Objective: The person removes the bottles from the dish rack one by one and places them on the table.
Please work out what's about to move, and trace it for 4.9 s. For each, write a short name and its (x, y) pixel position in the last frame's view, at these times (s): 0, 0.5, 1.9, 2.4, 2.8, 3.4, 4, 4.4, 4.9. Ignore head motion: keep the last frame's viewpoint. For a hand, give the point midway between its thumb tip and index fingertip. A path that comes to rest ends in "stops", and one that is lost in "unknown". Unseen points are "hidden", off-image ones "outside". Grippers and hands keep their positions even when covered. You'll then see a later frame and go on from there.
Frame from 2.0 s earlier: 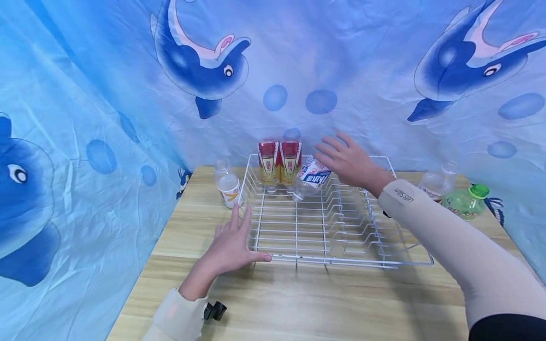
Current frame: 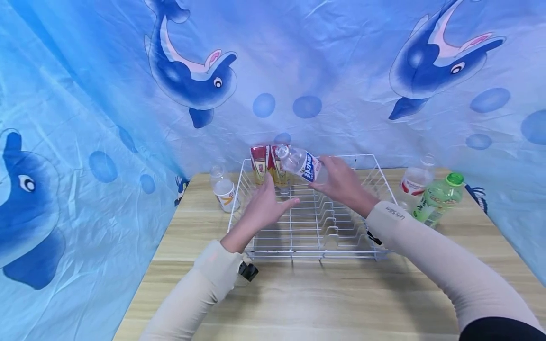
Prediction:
clear bottle with blue label: (305, 166) (309, 166) (310, 163) (303, 164) (292, 165) (280, 169) (254, 173) (232, 181) (208, 187)
left hand: (279, 184) (296, 175) (306, 170) (299, 172) (289, 173) (277, 177) (251, 182) (229, 190) (207, 194)
right hand: (310, 175) (309, 176) (325, 185) (348, 200) (372, 213) (389, 216) (389, 220) stops

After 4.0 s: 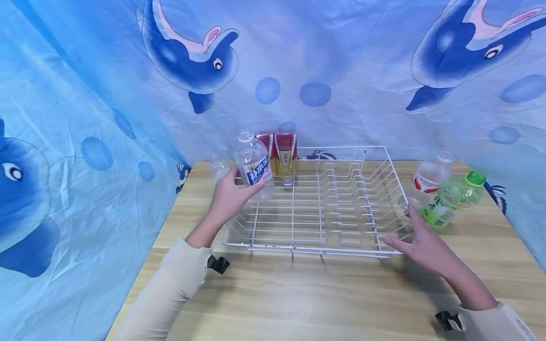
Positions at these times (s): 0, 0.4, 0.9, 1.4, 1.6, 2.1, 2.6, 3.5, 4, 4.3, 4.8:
clear bottle with blue label: (254, 166) (232, 174) (204, 177) (201, 186) (202, 188) (202, 188) (204, 190) stops
left hand: (251, 175) (227, 183) (205, 186) (200, 193) (202, 197) (202, 197) (204, 198) (205, 201) (206, 200) (205, 200) (200, 198)

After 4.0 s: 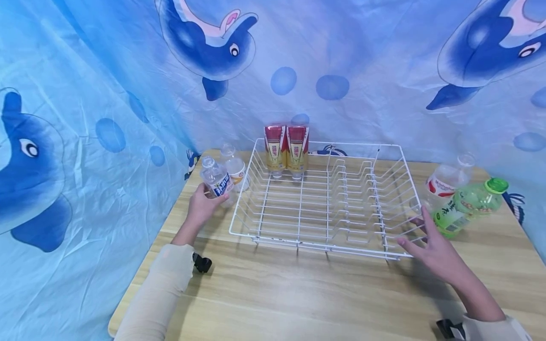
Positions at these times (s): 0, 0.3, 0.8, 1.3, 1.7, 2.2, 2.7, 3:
clear bottle with blue label: (217, 181) (217, 181) (218, 182) (231, 193) stops
left hand: (214, 190) (213, 189) (209, 187) (199, 165) (222, 150) (267, 147) (285, 141) (291, 137)

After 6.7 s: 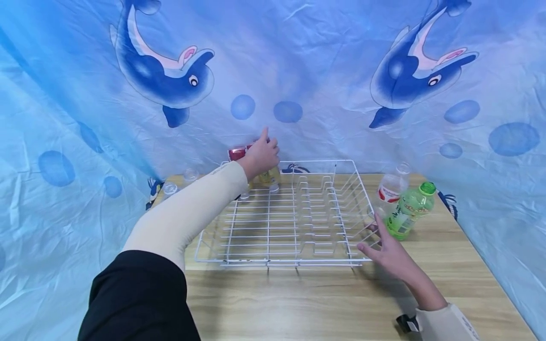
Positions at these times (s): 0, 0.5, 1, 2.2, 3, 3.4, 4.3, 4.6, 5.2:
bottle with red and yellow label: (268, 170) (266, 166) (271, 168) (294, 173) (306, 176) (308, 176) (305, 181) (302, 183) (305, 186)
left hand: (259, 163) (258, 163) (263, 167) (287, 175) (301, 180) (301, 178) (297, 191) (295, 197) (279, 205)
right hand: (365, 227) (366, 229) (366, 228) (362, 223) (327, 193) (310, 185) (301, 179) (298, 183) (304, 185)

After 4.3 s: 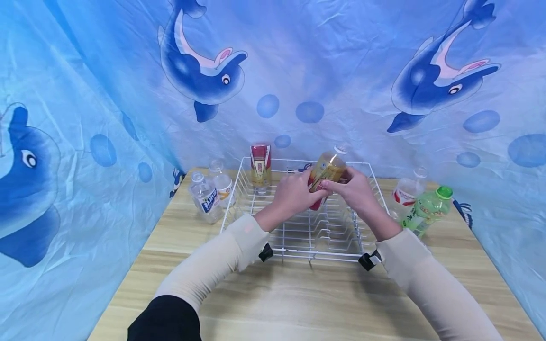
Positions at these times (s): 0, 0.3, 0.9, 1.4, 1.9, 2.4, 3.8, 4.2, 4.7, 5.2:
bottle with red and yellow label: (326, 176) (323, 179) (326, 181) (344, 182) (366, 185) (391, 190) (435, 213) (445, 221) (443, 227) (440, 231)
left hand: (318, 186) (316, 191) (300, 198) (264, 210) (250, 219) (249, 221) unknown
right hand: (323, 175) (319, 178) (325, 181) (344, 181) (368, 184) (395, 190) (440, 216) (450, 224) (448, 227) (445, 230)

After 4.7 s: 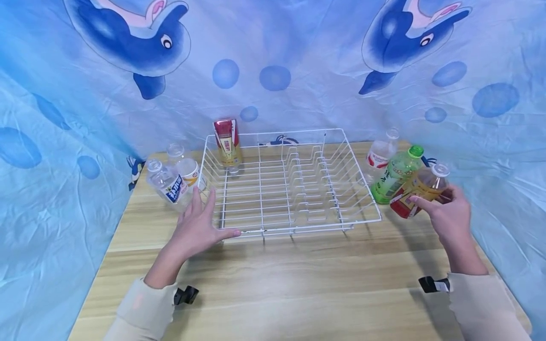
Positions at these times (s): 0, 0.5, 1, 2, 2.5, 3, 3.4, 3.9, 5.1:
bottle with red and yellow label: (419, 191) (416, 195) (413, 198) (410, 200) (410, 201) (410, 201) (400, 209) stops
left hand: (219, 209) (219, 210) (220, 210) (220, 210) (219, 210) (211, 211) (209, 211) (204, 214) (202, 214)
right hand: (422, 190) (419, 193) (417, 195) (413, 199) (414, 199) (425, 191) (413, 166) (357, 150) (260, 143)

